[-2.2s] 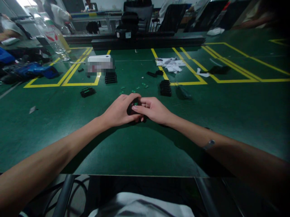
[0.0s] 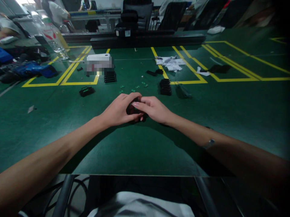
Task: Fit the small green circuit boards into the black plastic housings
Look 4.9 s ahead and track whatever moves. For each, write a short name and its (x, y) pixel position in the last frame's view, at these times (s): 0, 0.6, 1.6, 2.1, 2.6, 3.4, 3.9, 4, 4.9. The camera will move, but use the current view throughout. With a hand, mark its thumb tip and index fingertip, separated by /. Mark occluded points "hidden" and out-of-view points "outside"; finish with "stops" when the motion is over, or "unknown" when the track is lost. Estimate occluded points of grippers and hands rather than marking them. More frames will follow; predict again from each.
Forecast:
black plastic housing with green circuit board: (135, 104) (135, 105) (135, 104) (137, 98) (137, 94) (115, 97) (115, 98) stops
left hand: (140, 115)/(142, 98) (139, 115)/(142, 98) (136, 114)/(142, 91) (136, 113)/(137, 84) (175, 140)/(190, 117) (190, 145)/(204, 126) (176, 132)/(192, 117) (179, 128)/(196, 115) (166, 108)/(183, 89)
right hand: (132, 104)/(135, 110) (131, 108)/(134, 110) (132, 110)/(132, 109) (132, 105)/(131, 103) (132, 96)/(133, 100) (110, 101)/(113, 104) stops

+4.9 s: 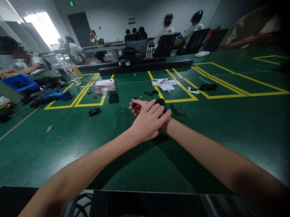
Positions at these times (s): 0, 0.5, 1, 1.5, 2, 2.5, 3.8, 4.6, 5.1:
left hand: (160, 126)/(171, 110) (192, 166)/(200, 148) stops

